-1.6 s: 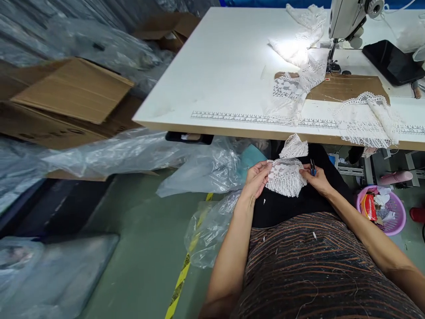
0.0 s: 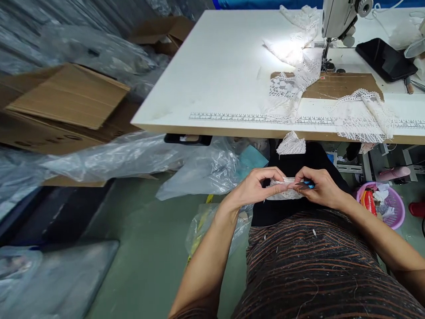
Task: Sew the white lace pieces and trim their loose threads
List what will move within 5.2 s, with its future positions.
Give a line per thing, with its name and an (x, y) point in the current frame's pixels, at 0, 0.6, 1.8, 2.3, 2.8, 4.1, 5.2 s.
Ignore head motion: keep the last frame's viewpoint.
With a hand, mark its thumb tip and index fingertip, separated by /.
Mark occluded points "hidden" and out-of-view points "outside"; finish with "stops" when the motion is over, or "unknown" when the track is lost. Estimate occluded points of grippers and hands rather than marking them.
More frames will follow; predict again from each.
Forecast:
blue thread snips: (307, 184) (312, 185) hidden (311, 153) (308, 207) hidden (304, 197)
white lace piece: (291, 144) (291, 144) (291, 144) (289, 143) (285, 201) (277, 196) hidden
white lace piece: (284, 95) (284, 95) (284, 95) (284, 95) (275, 147) (280, 155) (279, 198)
white lace piece: (308, 72) (308, 72) (308, 72) (308, 72) (310, 105) (310, 104) (300, 139)
white lace piece: (285, 51) (285, 51) (285, 51) (285, 51) (285, 78) (284, 77) (275, 96)
white lace piece: hidden hidden hidden hidden (300, 37) (300, 48) (301, 71)
left hand: (289, 187)/(286, 188) (280, 183)/(270, 182) (276, 162)/(269, 152) (293, 163)/(293, 168) (281, 183)/(289, 187) (287, 183)/(284, 186) (289, 179)/(291, 183)
right hand: (290, 185)/(296, 186) (292, 186)/(296, 188) (294, 177)/(296, 176) (289, 150)/(293, 155) (286, 214)/(299, 222) (281, 174)/(293, 189) (279, 206)/(295, 207)

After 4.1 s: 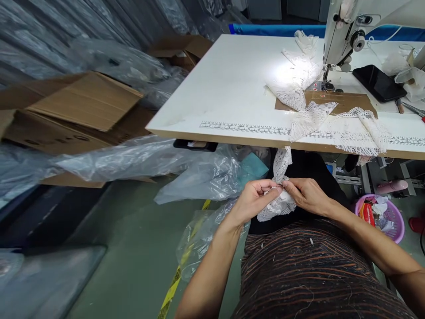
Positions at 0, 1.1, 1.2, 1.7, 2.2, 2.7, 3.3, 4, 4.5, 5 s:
blue thread snips: hidden (303, 204) (306, 198) (287, 178) (289, 175) (305, 170) (307, 174) (312, 178) (281, 196) (296, 190)
white lace piece: (282, 164) (279, 204) (279, 202) (279, 200) (279, 200) (277, 194) (278, 193) (278, 196) (273, 215) (275, 206)
white lace piece: (311, 119) (301, 150) (305, 143) stops
white lace piece: (289, 96) (280, 111) stops
white lace piece: (303, 74) (303, 90) stops
left hand: (288, 191)/(285, 194) (290, 186)/(291, 190) (290, 185)/(287, 187) (289, 183)/(287, 184) (290, 184)/(287, 188) (273, 182)/(274, 171) (272, 167)/(268, 175) (259, 192)/(256, 206) (263, 230)/(253, 238) (264, 195)/(260, 185)
right hand: (282, 182)/(292, 197) (279, 212)/(295, 214) (287, 201)/(294, 205) (284, 172)/(289, 188) (287, 174)/(292, 186) (293, 173)/(294, 177) (296, 174)/(299, 176) (300, 181)/(302, 181) (268, 207)/(269, 211) (286, 207)/(296, 202)

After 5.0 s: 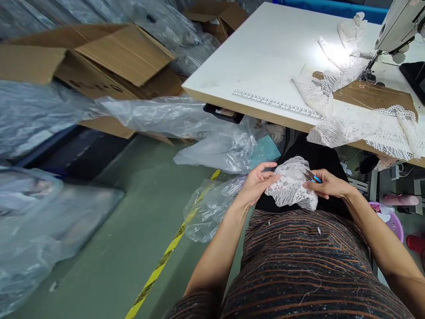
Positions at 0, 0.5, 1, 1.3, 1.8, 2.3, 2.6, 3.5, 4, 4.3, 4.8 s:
blue thread snips: (313, 177) (320, 169) (323, 174) (347, 170) (332, 176) (324, 179) (327, 177) (321, 171) (314, 166) (320, 162) (329, 153)
white lace piece: (291, 188) (293, 179) (298, 182) (302, 180) hidden hidden hidden hidden hidden hidden hidden
white lace piece: (331, 132) (331, 132) (331, 132) (331, 136) (299, 182) (302, 190) (299, 184) (301, 184) (298, 183) stops
white lace piece: (314, 95) (314, 95) (314, 95) (314, 95) (309, 127) (324, 144) (336, 145) (336, 145) (336, 145) (336, 145) (326, 142)
white lace piece: (341, 75) (341, 75) (341, 75) (341, 75) (345, 93) (340, 100) stops
white lace piece: (334, 52) (334, 52) (334, 52) (334, 52) (338, 67) (338, 67) (336, 71) stops
left hand: (282, 175)/(276, 166) (284, 161)/(284, 155) (302, 169)/(303, 164) (319, 141)/(311, 142) (282, 191)/(296, 196) (315, 171)/(319, 169) (317, 175)/(315, 166) (315, 172)/(312, 173) (312, 170)/(310, 174) (313, 169)/(308, 174) (315, 156)/(311, 158)
right hand: (301, 191)/(310, 189) (310, 163)/(309, 165) (315, 169)/(309, 169) (336, 162)/(324, 163) (319, 171)/(313, 187) (311, 185)/(312, 190) (314, 182)/(318, 172) (322, 168)/(322, 184) (314, 160)/(311, 175) (312, 163)/(316, 178) (312, 147)/(318, 146)

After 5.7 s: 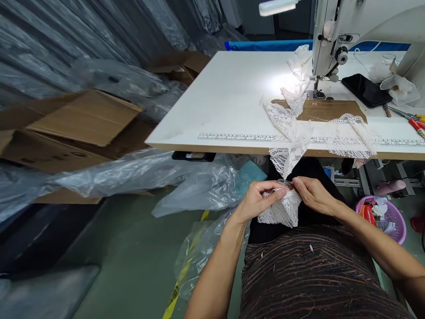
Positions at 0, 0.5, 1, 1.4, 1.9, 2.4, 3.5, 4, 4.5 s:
blue thread snips: (290, 183) (300, 184) (311, 185) (321, 174) (304, 183) (304, 192) (308, 193) stops
white lace piece: (282, 206) (282, 206) (289, 201) (306, 185) (296, 218) (292, 211) (288, 204) stops
left hand: (289, 192)/(289, 192) (291, 193)/(287, 199) (275, 179)/(283, 181) (276, 192)/(271, 191) (301, 210)/(293, 204) (292, 205)/(286, 206) (290, 195)/(278, 190) (289, 194)/(284, 179) (287, 194)/(285, 182)
right hand: (292, 179)/(291, 194) (288, 185)/(296, 197) (298, 192)/(301, 195) (310, 176)/(313, 183) (290, 186)/(292, 189) (288, 199)/(287, 199) (289, 197)/(298, 200) stops

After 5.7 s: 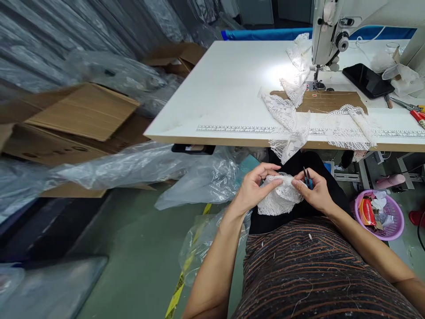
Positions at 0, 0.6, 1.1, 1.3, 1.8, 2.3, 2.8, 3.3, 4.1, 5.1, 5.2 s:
blue thread snips: (308, 179) (307, 182) (306, 183) (307, 183) (310, 181) (334, 177) (334, 176) (356, 157) (404, 115) stops
white lace piece: (286, 191) (281, 194) (280, 194) (280, 195) (292, 193) (318, 191) (316, 190) (317, 190) (322, 188) (317, 187) (317, 188)
white lace piece: (351, 128) (351, 128) (351, 128) (351, 128) (351, 128) (351, 128) (351, 128) (351, 128) (341, 135) (363, 111) (366, 108)
left hand: (282, 181)/(280, 169) (279, 183)/(274, 183) (280, 185)/(270, 175) (281, 187)/(272, 168) (285, 181)/(284, 178) (320, 179)/(315, 176) (313, 175)/(312, 168) (315, 177)/(316, 171) (320, 178)/(320, 181) (326, 173)/(325, 174) (325, 174)/(325, 175)
right hand: (290, 181)/(296, 183) (287, 183)/(294, 187) (285, 187)/(294, 189) (287, 185)/(294, 188) (296, 187)/(294, 189) (324, 176)/(325, 183) (325, 175)/(322, 178) (387, 141)/(377, 134) (361, 112)/(356, 113) unknown

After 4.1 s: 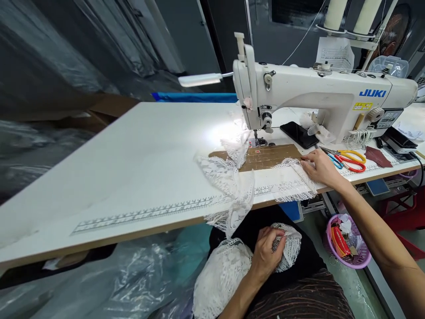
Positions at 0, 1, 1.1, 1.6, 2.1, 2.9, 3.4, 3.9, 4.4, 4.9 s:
blue thread snips: (333, 159) (333, 159) (333, 159) (333, 159) (333, 159) (333, 159) (333, 159) (333, 159) (331, 154) (273, 250)
white lace piece: (287, 246) (283, 243) (283, 245) (287, 294) hidden hidden hidden hidden (278, 267) (278, 267)
white lace piece: (293, 180) (304, 159) (305, 157) (283, 233) (275, 277) (262, 268) (259, 264) (260, 261) (256, 297) (256, 301)
left hand: (282, 234)/(283, 238) (289, 223)/(289, 223) (288, 225)/(289, 225) (290, 280)/(289, 280) (266, 275)/(264, 275) (252, 270)/(241, 274) (251, 261)/(234, 247) (256, 254)/(244, 237) (257, 292)/(252, 255) (259, 298)/(255, 261)

